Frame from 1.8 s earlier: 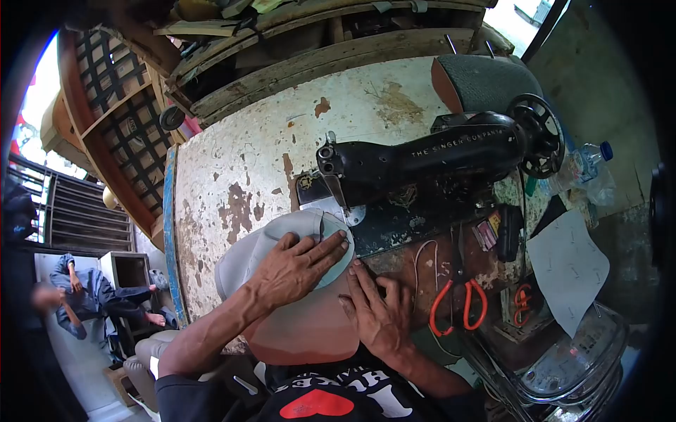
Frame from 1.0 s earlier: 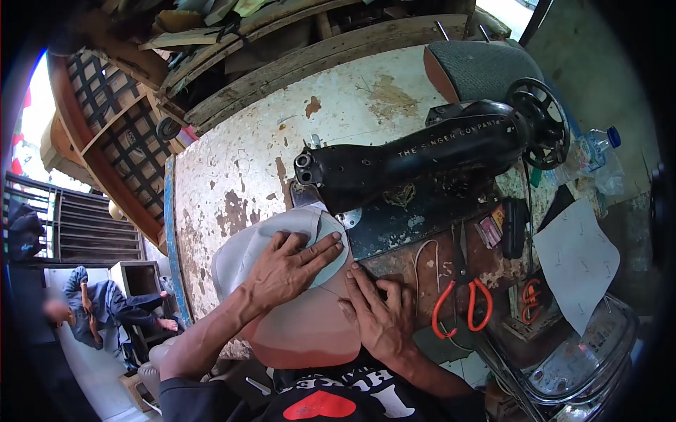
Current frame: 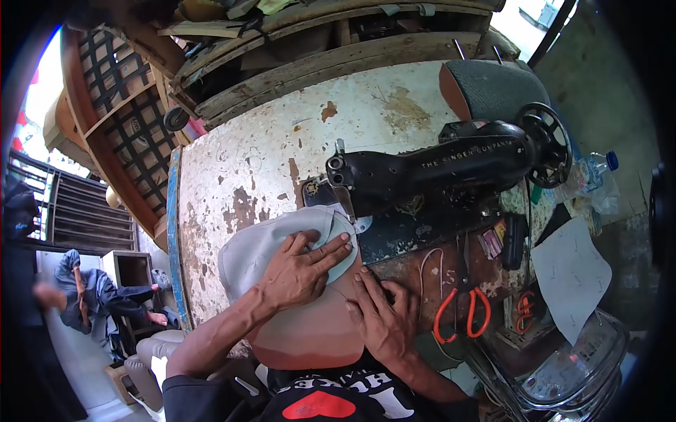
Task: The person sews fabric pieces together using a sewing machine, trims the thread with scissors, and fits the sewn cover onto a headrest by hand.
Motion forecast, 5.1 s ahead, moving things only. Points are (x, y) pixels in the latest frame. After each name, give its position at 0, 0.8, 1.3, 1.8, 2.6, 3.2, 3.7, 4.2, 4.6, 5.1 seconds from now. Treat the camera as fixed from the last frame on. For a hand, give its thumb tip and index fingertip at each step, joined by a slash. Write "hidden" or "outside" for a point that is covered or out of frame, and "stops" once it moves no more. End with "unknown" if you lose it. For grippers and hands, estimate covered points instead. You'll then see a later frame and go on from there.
grey and brown fabric cover: (296, 285) (296, 275) (296, 276) (298, 279) (296, 281) (296, 281) (297, 277) (296, 275) stops
left hand: (320, 274)/(348, 249) (327, 253)/(345, 225) (330, 256)/(350, 229) (333, 260)/(350, 231) (333, 266)/(351, 237) (333, 265)/(350, 236) (334, 257)/(352, 230) (328, 255)/(348, 231) (325, 255)/(349, 233) (321, 256)/(350, 233)
right hand: (350, 307)/(357, 280) (353, 283)/(358, 256) (358, 294)/(363, 265) (359, 233)/(367, 220) (370, 219)/(377, 209) (413, 226)/(405, 210) (402, 185)/(403, 172) (376, 187)/(377, 185) (548, 65)/(553, 73) (569, 116)/(551, 121)

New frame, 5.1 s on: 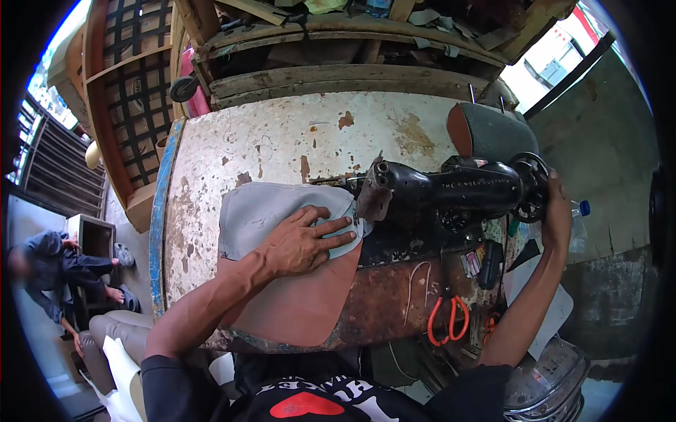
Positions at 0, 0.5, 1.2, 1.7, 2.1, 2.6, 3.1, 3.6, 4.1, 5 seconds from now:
grey and brown fabric cover: (292, 264) (292, 262) (291, 264) (287, 253) (285, 252) (286, 250) (285, 246) (287, 249) (286, 244) (288, 256)
left hand: (319, 254)/(353, 236) (323, 254)/(354, 236) (326, 255)/(354, 235) (330, 256)/(352, 232) (331, 259)/(353, 232) (329, 256)/(351, 231) (327, 253)/(351, 230) (332, 261)/(353, 235) (329, 254)/(351, 231) (330, 261)/(352, 234)
right hand: (555, 168)/(539, 169) (551, 154)/(531, 163) (559, 198)/(544, 200) (467, 115)/(475, 113) (472, 136)/(461, 108) (488, 154)/(469, 142) (465, 147)/(454, 139) (452, 140)/(452, 133) (458, 143)/(455, 140) (461, 145)/(456, 140)

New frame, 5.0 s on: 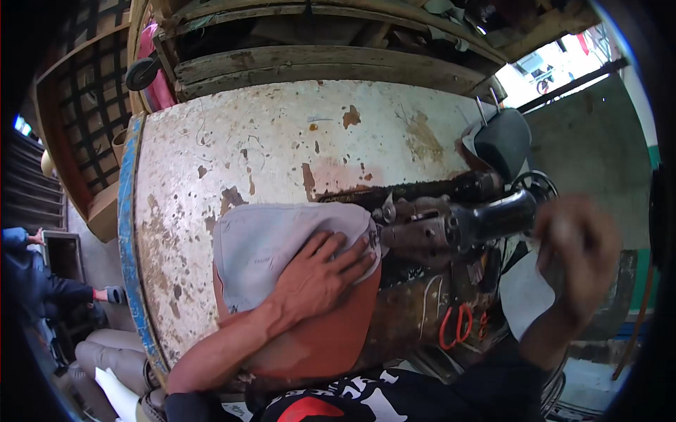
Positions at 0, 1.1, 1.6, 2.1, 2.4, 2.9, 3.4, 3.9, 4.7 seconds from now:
grey and brown fabric cover: (299, 287) (310, 294) (312, 291) (321, 298) (316, 294) (313, 294) (311, 296) (314, 293) (308, 292)
left hand: (347, 288)/(371, 259) (342, 275)/(375, 255) (344, 272)/(376, 256) (349, 285)/(367, 261) (334, 292)/(353, 270) (316, 293)/(345, 272) (320, 281)/(354, 266) (350, 282)/(364, 273) (349, 289)/(376, 265)
right hand: (552, 231)/(538, 212) (398, 301)/(398, 289) (393, 295)/(393, 283) (404, 256)/(407, 244) (386, 257)/(384, 250) (394, 298)/(401, 279) (351, 335)/(351, 323) (318, 349)/(324, 315) (320, 348)/(324, 316)

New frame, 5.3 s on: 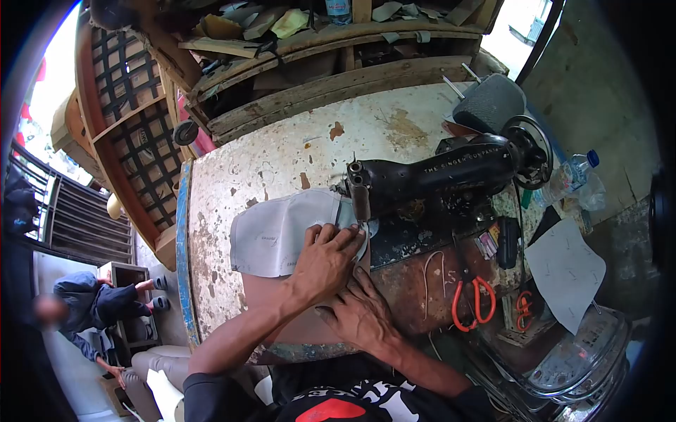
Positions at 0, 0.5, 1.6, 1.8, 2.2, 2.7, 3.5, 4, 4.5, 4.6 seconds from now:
left hand: (348, 262)/(362, 235) (353, 257)/(363, 234) (343, 268)/(356, 245) (345, 271)/(358, 247) (347, 273)/(360, 249) (354, 263)/(361, 239) (325, 183)/(323, 179) (332, 186)/(336, 181) (327, 174)/(326, 176) (325, 174)/(325, 177)
right hand: (321, 311)/(324, 290) (323, 306)/(326, 284) (326, 304)/(328, 281) (321, 317)/(322, 296) (320, 318)/(321, 295) (327, 306)/(326, 282) (323, 293)/(320, 266) (323, 293)/(319, 266) (409, 305)/(415, 286) (452, 302)/(464, 281)

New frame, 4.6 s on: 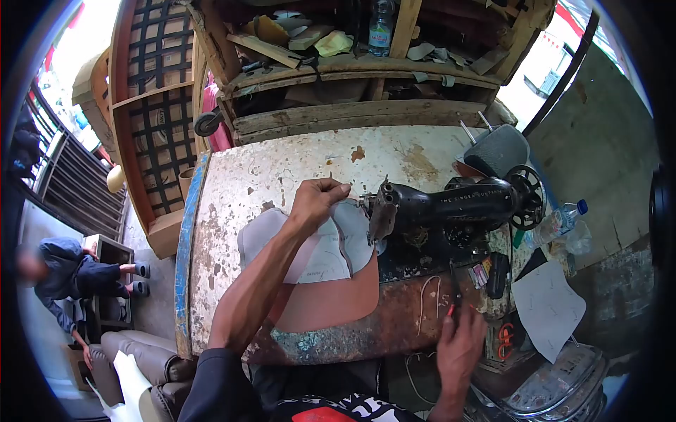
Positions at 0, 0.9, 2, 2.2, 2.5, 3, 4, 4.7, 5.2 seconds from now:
large orange-handled scissors: (457, 301) (357, 275) (351, 261) (354, 275) (369, 312) (372, 317) (350, 263) (352, 297) (462, 285)
left hand: (346, 191)/(344, 194) (345, 200)/(344, 201) (337, 203)/(341, 206) (298, 176)/(305, 180) (213, 137)/(227, 145) (349, 212)/(358, 201) (340, 203)/(341, 198) (257, 160)/(259, 155) (337, 275)/(357, 256)
right hand: (444, 321)/(458, 303) (378, 270)/(339, 264) (375, 258)/(336, 254) (372, 276)/(338, 270) (383, 328)/(353, 302) (376, 334)/(358, 307) (369, 260)/(335, 253) (362, 305)/(345, 291) (417, 292)/(429, 275)

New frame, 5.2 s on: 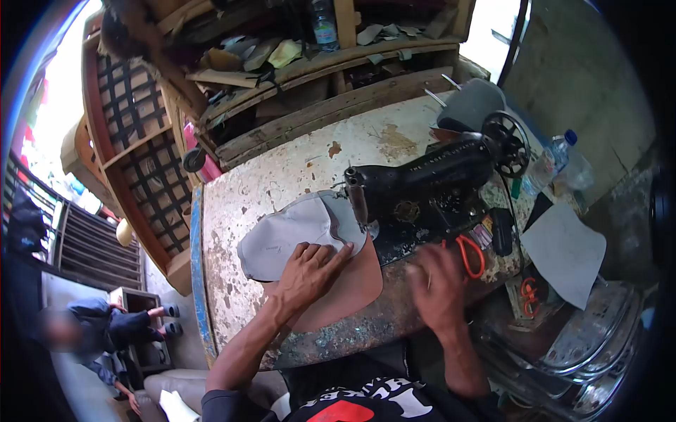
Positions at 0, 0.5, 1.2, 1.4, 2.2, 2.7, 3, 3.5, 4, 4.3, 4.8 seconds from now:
left hand: (336, 268)/(350, 245) (348, 258)/(350, 241) (361, 263)/(365, 255) (364, 263)/(365, 255) (366, 259)/(368, 245) (366, 256)/(364, 246) (369, 261)/(364, 259) (371, 264)/(368, 260) (369, 264)/(365, 255) (363, 261)/(365, 251) (369, 252)/(366, 249)
right hand: (415, 267)/(423, 247) (331, 326)/(342, 286) (331, 324)/(336, 294) (332, 323)/(335, 292) (330, 316)/(338, 285) (332, 313)/(339, 282) (335, 306)/(339, 275) (336, 320)/(339, 297) (338, 315)/(341, 299) (338, 310)/(340, 295) (331, 310)/(332, 286)

